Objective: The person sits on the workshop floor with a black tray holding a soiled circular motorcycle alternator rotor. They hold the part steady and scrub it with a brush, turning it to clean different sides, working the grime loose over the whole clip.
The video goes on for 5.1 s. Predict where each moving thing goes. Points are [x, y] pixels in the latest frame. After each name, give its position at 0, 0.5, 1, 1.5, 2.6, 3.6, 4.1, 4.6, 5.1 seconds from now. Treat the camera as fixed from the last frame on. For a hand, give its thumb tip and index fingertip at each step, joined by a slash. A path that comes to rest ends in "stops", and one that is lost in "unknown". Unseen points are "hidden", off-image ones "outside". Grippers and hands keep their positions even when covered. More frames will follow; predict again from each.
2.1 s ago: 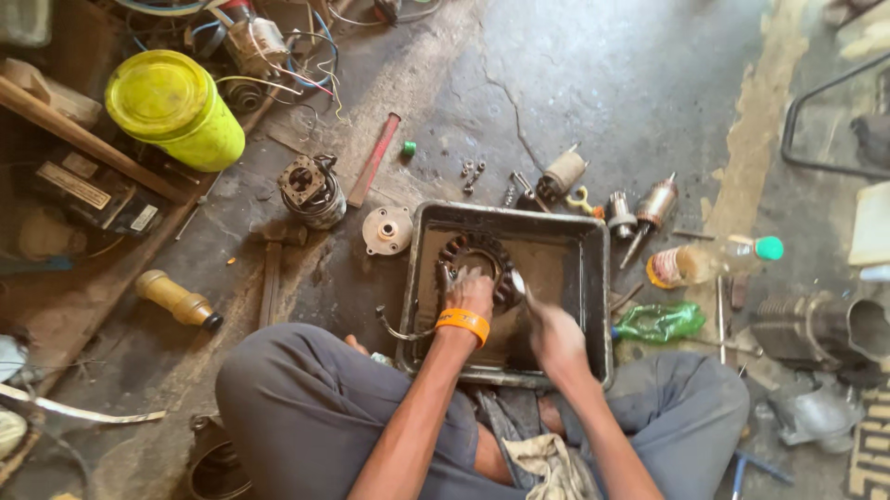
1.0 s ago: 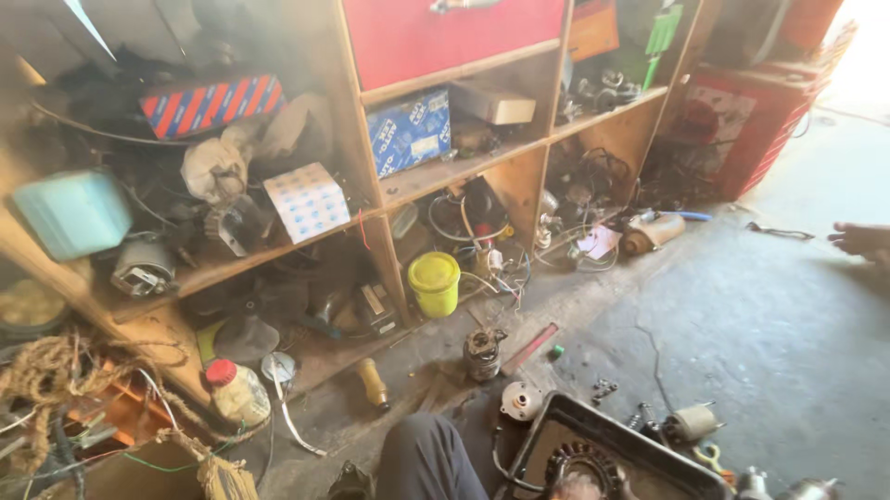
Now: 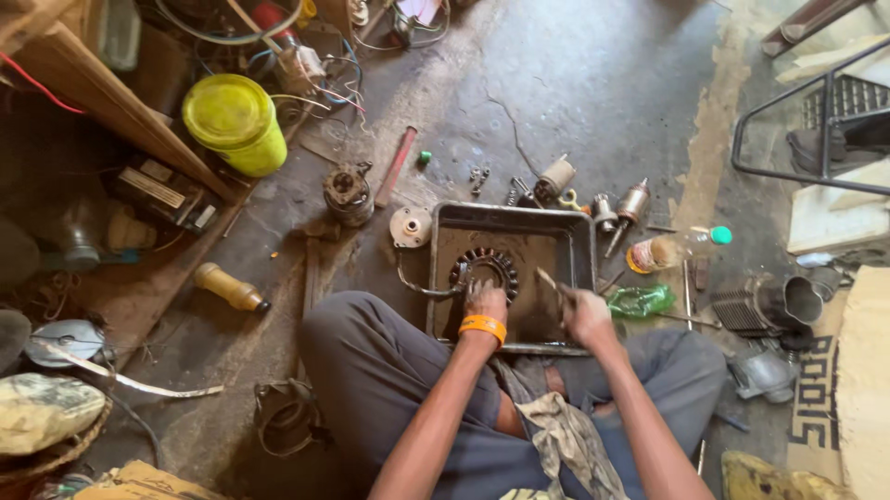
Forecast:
small scrubbing brush: [555, 285] [524, 288] [522, 282] [518, 285] [511, 286] [530, 249] [521, 284] [521, 300] [522, 274]
right hand: [561, 296]/[556, 280] [537, 305]/[525, 283] [535, 306]/[526, 289] [528, 298]/[521, 281] [534, 312]/[518, 287] [537, 265]/[533, 242] [535, 309]/[528, 292] [531, 311]/[522, 295] [533, 297]/[526, 278]

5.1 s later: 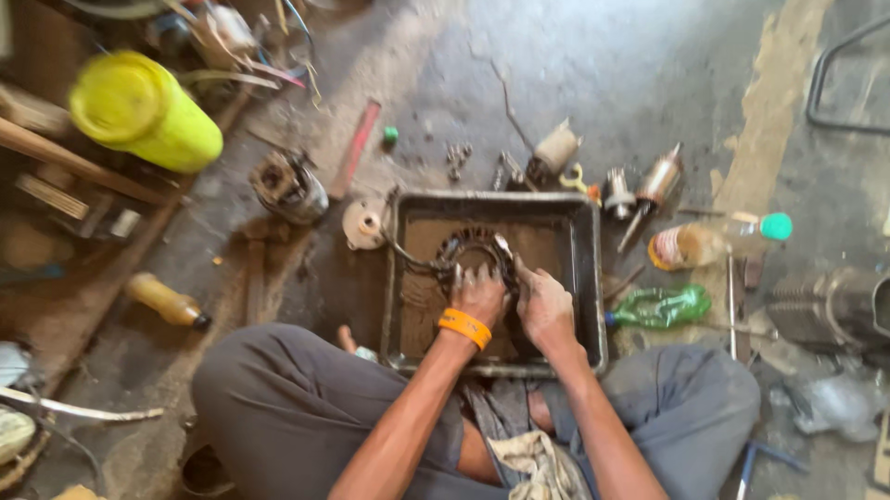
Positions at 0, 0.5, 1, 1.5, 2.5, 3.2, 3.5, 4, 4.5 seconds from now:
circular alternator coil with cable: [477, 264] [478, 266] [481, 268] [489, 268] [491, 263] [502, 263] [484, 270] [482, 259] [484, 253]
small scrubbing brush: [517, 269] [524, 282] [524, 278] [532, 268] [567, 289] [577, 303] [557, 303] [537, 306] [529, 291]
left hand: [513, 291]/[498, 269] [504, 289]/[494, 276] [506, 288]/[502, 285] [515, 284]/[512, 280] [509, 292]/[511, 287] [527, 259]/[507, 254] [528, 222]/[498, 242] [490, 230]/[473, 209] [479, 263]/[465, 236]
right hand: [530, 298]/[523, 274] [538, 308]/[532, 283] [543, 311]/[536, 286] [547, 300]/[542, 277] [582, 307]/[578, 287] [588, 327]/[584, 307] [570, 323]/[566, 306] [547, 315]/[546, 303] [539, 283]/[541, 267]

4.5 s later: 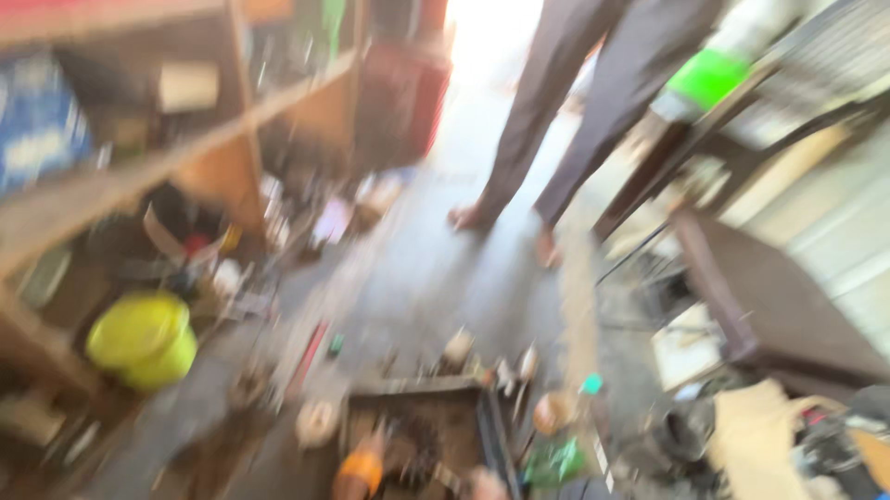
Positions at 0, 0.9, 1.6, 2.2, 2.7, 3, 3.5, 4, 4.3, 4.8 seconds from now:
circular alternator coil with cable: [407, 450] [393, 460] [388, 456] [401, 448] [403, 453] [402, 449] [399, 456] [400, 449] [403, 450] [410, 452]
small scrubbing brush: [451, 479] [458, 470] [440, 470] [448, 484] [441, 443] [439, 454] [433, 458] [447, 463] [431, 429] [450, 446]
left hand: [404, 461]/[389, 436] [411, 486]/[389, 451] [422, 474]/[386, 432] [419, 476]/[376, 422] [427, 470]/[374, 419] [431, 458]/[377, 415] [415, 459]/[368, 414] [425, 472]/[374, 422] [414, 465]/[370, 418] [415, 460]/[378, 420]
right hand: [458, 469]/[457, 454] [458, 472]/[461, 470] [434, 492]/[437, 492] [464, 495]/[449, 470] [455, 461]/[438, 441] [451, 466]/[440, 453] [449, 461]/[444, 453] [471, 486]/[472, 482] [452, 452]/[438, 434] [464, 463]/[457, 450]

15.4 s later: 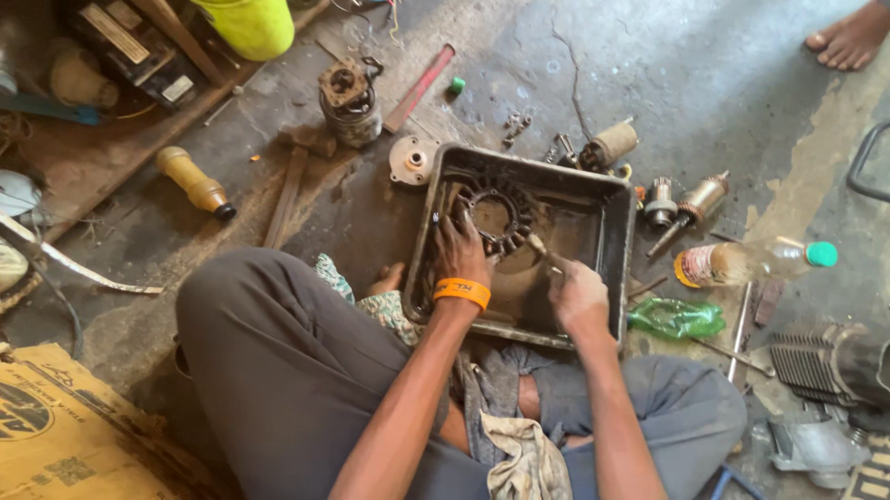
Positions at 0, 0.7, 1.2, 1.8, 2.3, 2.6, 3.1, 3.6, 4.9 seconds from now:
circular alternator coil with cable: [492, 215] [503, 224] [506, 226] [511, 230] [509, 228] [516, 227] [517, 227] [516, 225] [509, 227]
small scrubbing brush: [547, 253] [527, 262] [544, 256] [547, 232] [560, 253] [550, 216] [582, 239] [561, 235] [519, 221]
left hand: [497, 257]/[458, 203] [507, 264]/[467, 217] [514, 259]/[475, 217] [517, 268]/[475, 224] [515, 264]/[475, 221] [504, 249]/[484, 218] [509, 250]/[492, 218] [514, 245]/[495, 215] [503, 256]/[476, 219]
right hand: [557, 280]/[554, 258] [554, 280]/[541, 257] [568, 289]/[556, 265] [565, 266]/[559, 246] [577, 271]/[570, 253] [570, 237]/[572, 227] [586, 249]/[568, 236] [565, 243]/[557, 229] [533, 237]/[528, 228]

